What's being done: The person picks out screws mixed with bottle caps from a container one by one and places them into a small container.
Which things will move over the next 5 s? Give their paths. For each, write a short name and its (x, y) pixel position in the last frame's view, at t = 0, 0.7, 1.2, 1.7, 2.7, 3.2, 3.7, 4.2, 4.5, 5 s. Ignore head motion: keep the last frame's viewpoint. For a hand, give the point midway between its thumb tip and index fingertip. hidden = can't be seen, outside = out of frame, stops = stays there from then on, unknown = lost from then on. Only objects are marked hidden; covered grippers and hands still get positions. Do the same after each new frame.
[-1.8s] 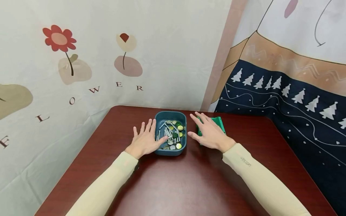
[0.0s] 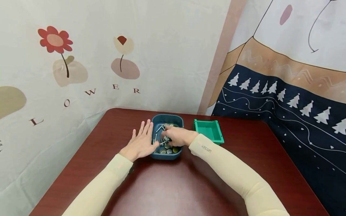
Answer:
long silver screw: (165, 142) (164, 143) (165, 141) (168, 134) (181, 121) (191, 118) (200, 119) (204, 124) (206, 127) (203, 134)
right hand: (159, 143) (160, 144) (162, 140) (163, 134) (175, 123) (186, 120) (194, 120) (198, 125) (199, 129) (199, 131)

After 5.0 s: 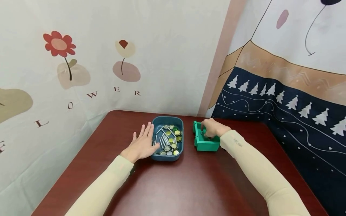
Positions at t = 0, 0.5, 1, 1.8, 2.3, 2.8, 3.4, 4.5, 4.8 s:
right hand: (198, 133) (197, 130) (193, 124) (177, 126) (169, 131) (162, 135) (157, 137) stops

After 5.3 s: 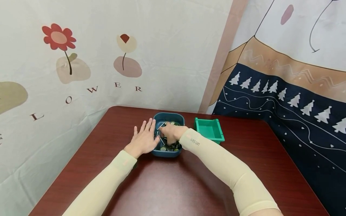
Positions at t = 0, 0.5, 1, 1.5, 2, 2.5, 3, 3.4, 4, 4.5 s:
long silver screw: hidden (166, 136) (168, 133) (171, 131) (173, 128) (181, 124) (187, 122) (193, 121) (198, 119) (203, 120)
right hand: (159, 138) (162, 137) (162, 134) (164, 132) (167, 128) (175, 126) (181, 123) (187, 123) (193, 121) (197, 121)

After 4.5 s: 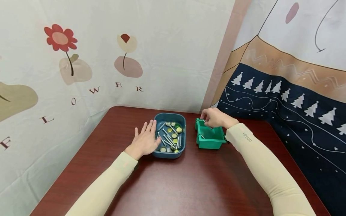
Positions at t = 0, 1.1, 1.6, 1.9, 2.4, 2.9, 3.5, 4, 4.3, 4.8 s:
long silver screw: (204, 121) (205, 133) stops
right hand: (199, 122) (200, 128) (199, 127) (199, 124) (194, 120) (188, 121) (180, 123) (171, 128) (167, 132) (161, 136)

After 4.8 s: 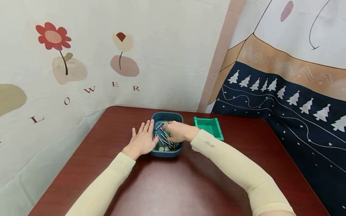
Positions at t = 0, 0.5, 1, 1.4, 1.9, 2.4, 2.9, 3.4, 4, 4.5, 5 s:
long silver screw: hidden hidden hidden hidden hidden hidden (162, 142) (162, 140) (168, 130) (167, 129) (173, 128)
right hand: (159, 136) (157, 137) (155, 137) (155, 137) (154, 137) (156, 138) (156, 140) (158, 140) (162, 133) (161, 131) (167, 129)

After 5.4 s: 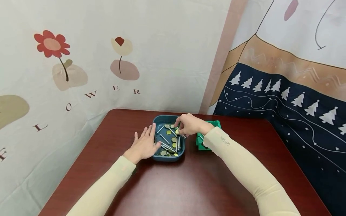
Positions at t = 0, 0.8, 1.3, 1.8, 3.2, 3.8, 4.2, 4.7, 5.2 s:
long silver screw: (178, 129) (192, 125) (198, 124) (204, 123) (206, 135) (207, 137) (207, 137) (207, 137) hidden
right hand: (171, 131) (186, 126) (192, 125) (197, 125) (199, 129) (197, 125) (195, 123) (187, 120) (181, 121)

